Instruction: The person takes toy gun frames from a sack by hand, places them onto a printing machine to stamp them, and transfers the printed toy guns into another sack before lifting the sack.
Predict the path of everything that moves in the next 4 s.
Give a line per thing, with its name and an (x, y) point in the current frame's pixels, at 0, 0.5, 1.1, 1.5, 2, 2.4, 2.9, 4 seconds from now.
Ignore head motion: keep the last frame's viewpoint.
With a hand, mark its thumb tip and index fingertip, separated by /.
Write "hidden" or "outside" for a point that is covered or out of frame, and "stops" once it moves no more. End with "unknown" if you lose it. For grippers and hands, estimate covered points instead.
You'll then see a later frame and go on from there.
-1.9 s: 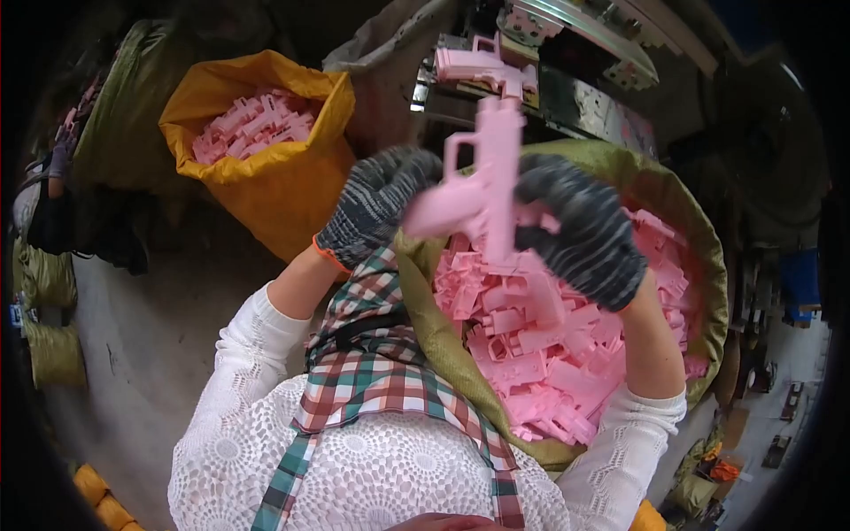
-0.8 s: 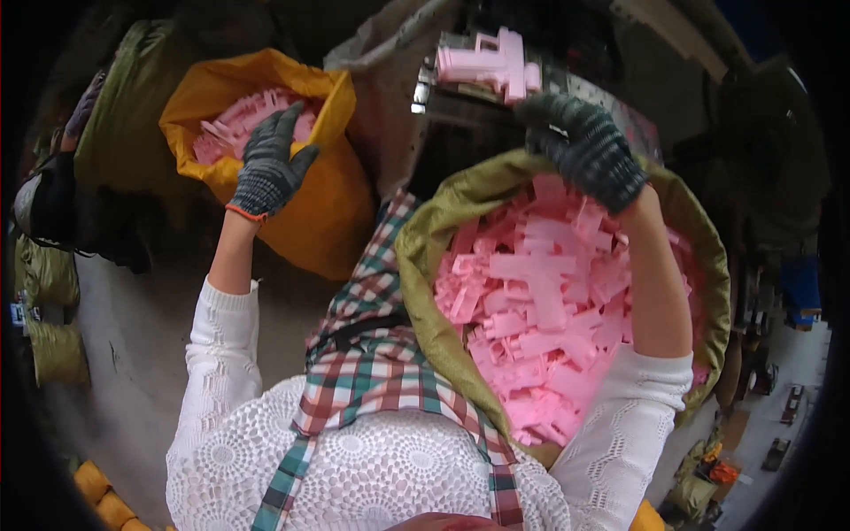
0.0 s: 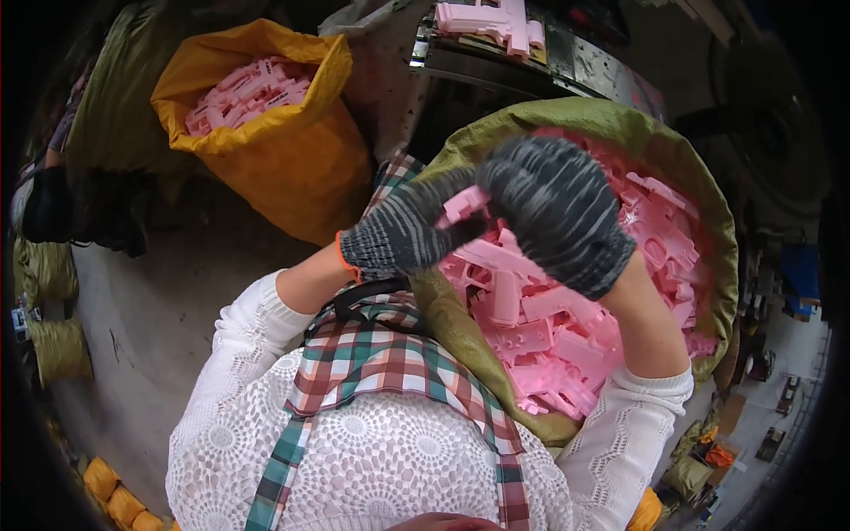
pink toy gun: (495, 20) (495, 20) (394, 10) hidden hidden hidden hidden hidden
pink toy gun: (466, 203) (557, 106) (529, 55) (494, 25) (494, 25) (494, 25) (494, 25) hidden
pink toy gun: hidden (549, 208) (549, 208) (549, 208) (516, 206) (476, 153) (524, 130) (482, 19)
left hand: (476, 250)/(494, 181) (446, 111)/(446, 55) (363, 57)/(353, 17) (365, 130)/(375, 81) (464, 157)/(472, 130) (480, 154)/(485, 152) (423, 57)/(419, 26) (350, 128)/(336, 74)
right hand: (509, 206)/(487, 173) (601, 155)/(604, 111) (560, 94)/(562, 53) (535, 89)/(528, 67) (526, 251)/(507, 212) (505, 156)/(509, 93) (565, 187)/(573, 129) (501, 211)/(492, 167)

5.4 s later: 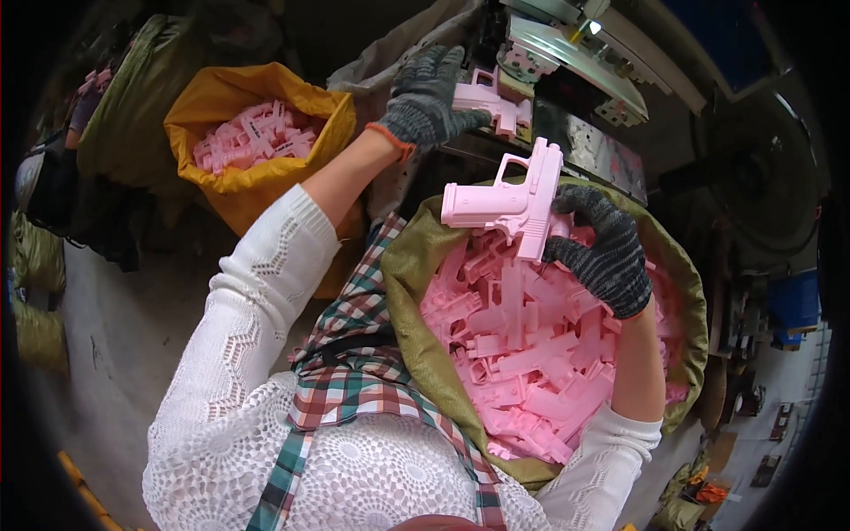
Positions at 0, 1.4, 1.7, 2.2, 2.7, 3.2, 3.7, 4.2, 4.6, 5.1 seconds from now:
pink toy gun: (518, 202) (489, 103) (489, 103) (489, 103) (489, 103) (414, 73) hidden hidden hidden hidden
pink toy gun: hidden hidden (497, 269) (491, 242) (511, 209) (518, 140) (487, 103) (487, 103) (487, 103) (494, 100)
pink toy gun: hidden hidden hidden hidden hidden hidden hidden (499, 294) (500, 238) (528, 185)
left hand: (479, 103)/(466, 56) (539, 130)/(520, 96) (461, 250)/(483, 219) (468, 264)/(477, 247) (443, 131)/(447, 110) (384, 109)/(377, 72) (345, 189)/(347, 146) (460, 288)/(480, 241) (450, 257)/(470, 197) (482, 108)/(468, 54)
right hand: (546, 250)/(559, 204) (508, 300)/(505, 266) (500, 294)/(497, 264) (508, 260)/(512, 213) (551, 238)/(558, 210) (545, 171)/(548, 137) (533, 213)/(525, 191) (523, 296)/(515, 250) (532, 283)/(536, 233) (559, 223)/(571, 188)

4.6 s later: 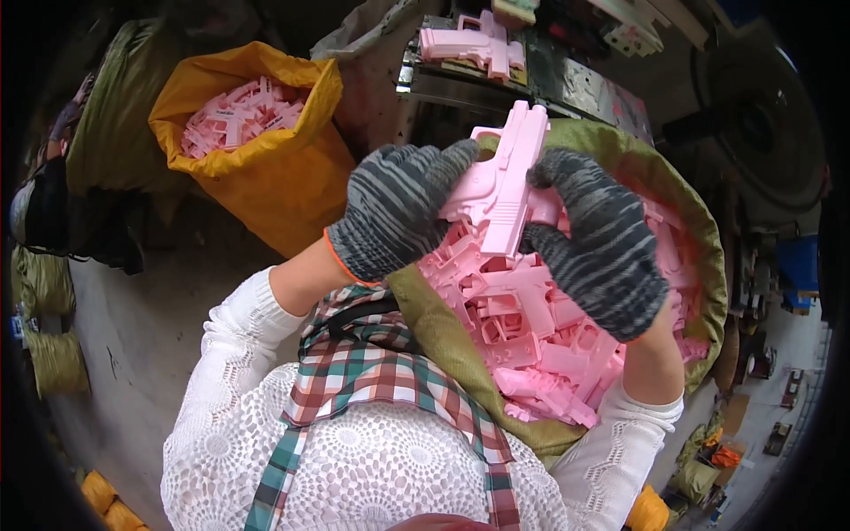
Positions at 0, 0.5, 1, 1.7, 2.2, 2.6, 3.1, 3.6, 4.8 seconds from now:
pink toy gun: (478, 45) (483, 44) (262, 60) hidden hidden hidden hidden hidden hidden
pink toy gun: (502, 183) (527, 127) (486, 54) (483, 51) (478, 46) (478, 46) (478, 46) (286, 48) hidden
pink toy gun: hidden (493, 209) (493, 209) (493, 209) (471, 220) (488, 179) (526, 127) (490, 56) (473, 45)
left hand: (451, 210)/(466, 145) (472, 55)/(451, 2) (260, 95)/(241, 54) (426, 198)/(439, 147) (422, 211)/(427, 164) (456, 185)/(462, 177) (450, 40)/(447, 25) (289, 79)/(268, 42) (399, 183)/(420, 168)
right hand: (540, 231)/(540, 175) (565, 168)/(575, 130) (521, 86)/(516, 50) (526, 67)/(520, 40) (483, 229)/(489, 189) (528, 203)/(546, 91) (566, 185)/(576, 130) (527, 88)/(522, 53) (467, 254)/(439, 224)

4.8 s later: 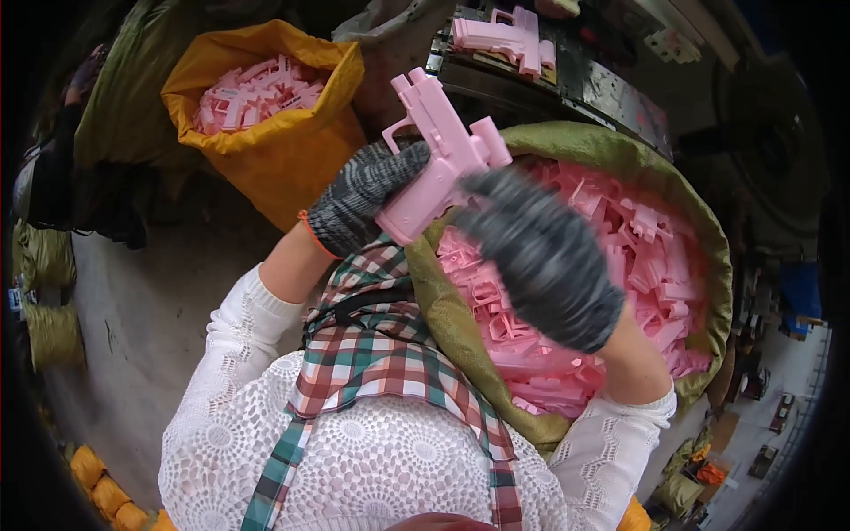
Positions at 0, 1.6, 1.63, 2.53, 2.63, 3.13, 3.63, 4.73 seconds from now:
pink toy gun: (441, 153) (509, 38) (509, 38) (509, 38) (509, 38) (516, 30) hidden hidden
pink toy gun: hidden hidden hidden (502, 159) (544, 119) (557, 91) (503, 45) (510, 38)
pink toy gun: hidden (540, 262) (540, 262) (540, 262) (540, 262) (540, 262) (540, 262) (494, 175)
left hand: (424, 171)/(443, 157) (398, 161)/(402, 106) (414, 170)/(420, 115) (455, 187)/(467, 123) (447, 133)/(449, 74) (478, 52)/(486, 22) (284, 118)/(264, 71) (440, 204)/(450, 136)
right hand: (490, 247)/(466, 215) (521, 206)/(514, 188) (517, 209)/(512, 192) (536, 208)/(545, 164) (576, 174)/(593, 127) (588, 135)/(600, 96) (544, 79)/(542, 46) (512, 235)/(524, 177)

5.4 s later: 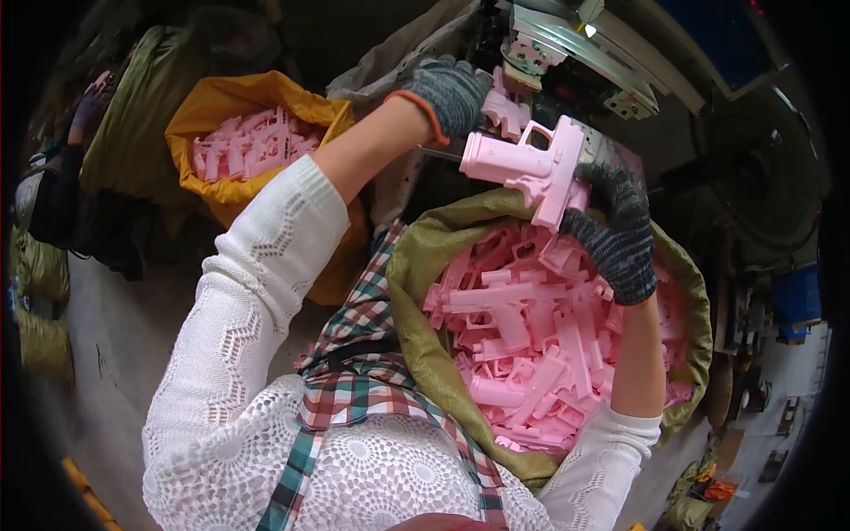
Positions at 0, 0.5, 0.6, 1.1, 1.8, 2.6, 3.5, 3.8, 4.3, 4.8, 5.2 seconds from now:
pink toy gun: (538, 166) (493, 109) (487, 109) (487, 107) (487, 107) (480, 91) hidden hidden hidden hidden hidden
pink toy gun: hidden hidden hidden (478, 295) (506, 207) (521, 143) (483, 111) (483, 111) (483, 111) (497, 109) (365, 84)
pink toy gun: hidden hidden hidden hidden hidden hidden hidden (452, 274) (487, 211) (528, 210) (515, 130)
left hand: (478, 124)/(475, 83) (270, 154)/(249, 106) (293, 173)/(279, 124) (416, 273)/(426, 238) (383, 170)/(398, 157) (437, 131)/(447, 94) (372, 220)/(372, 169) (409, 291)/(416, 217) (432, 238)/(438, 181) (477, 120)/(467, 73) (340, 120)/(329, 83)
right hand: (564, 216)/(579, 172) (531, 132)/(525, 101) (527, 138)/(525, 106) (516, 306)/(503, 284) (542, 254)/(553, 209) (548, 191)/(560, 147) (437, 305)/(429, 298) (498, 261)/(488, 240) (513, 267)/(524, 214) (566, 255)/(573, 197) (550, 167)/(550, 126)

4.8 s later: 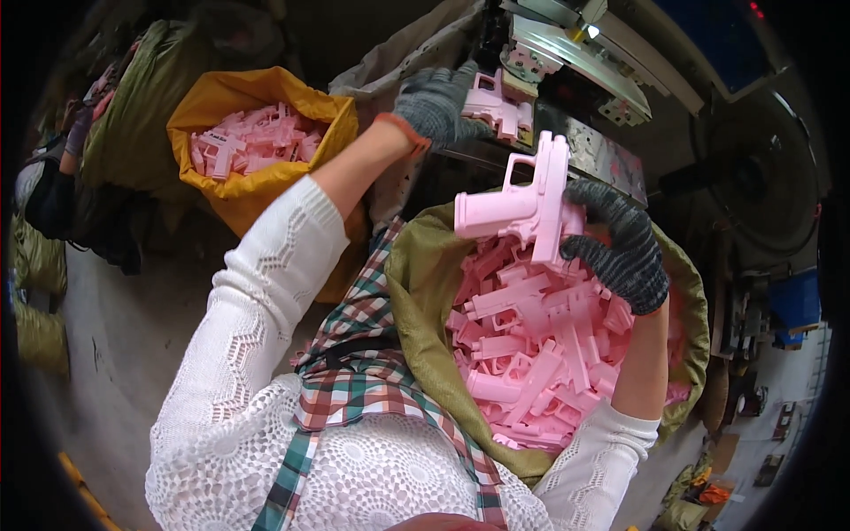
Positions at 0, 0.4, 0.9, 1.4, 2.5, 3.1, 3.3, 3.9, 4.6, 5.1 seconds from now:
pink toy gun: (497, 106) (367, 80) hidden hidden hidden hidden hidden hidden hidden hidden
pink toy gun: (527, 203) (515, 126) (488, 103) (488, 103) (503, 105) hidden hidden hidden hidden hidden
pink toy gun: hidden hidden hidden hidden (531, 179) (495, 106) (488, 104) stops
left hand: (477, 118)/(467, 72) (341, 116)/(331, 79) (345, 197)/(343, 156) (401, 275)/(414, 241) (476, 108)/(477, 71) (274, 173)/(258, 125) (330, 213)/(329, 172) (481, 254)/(511, 284) (489, 213)/(476, 229) (451, 230)/(468, 215)
right hand: (565, 249)/(571, 192) (548, 164)/(549, 124) (482, 278)/(473, 253) (491, 309)/(489, 301) (561, 222)/(566, 185) (531, 129)/(526, 102) (534, 234)/(530, 207) (494, 295)/(489, 276) (581, 273)/(580, 247) (542, 267)/(538, 235)

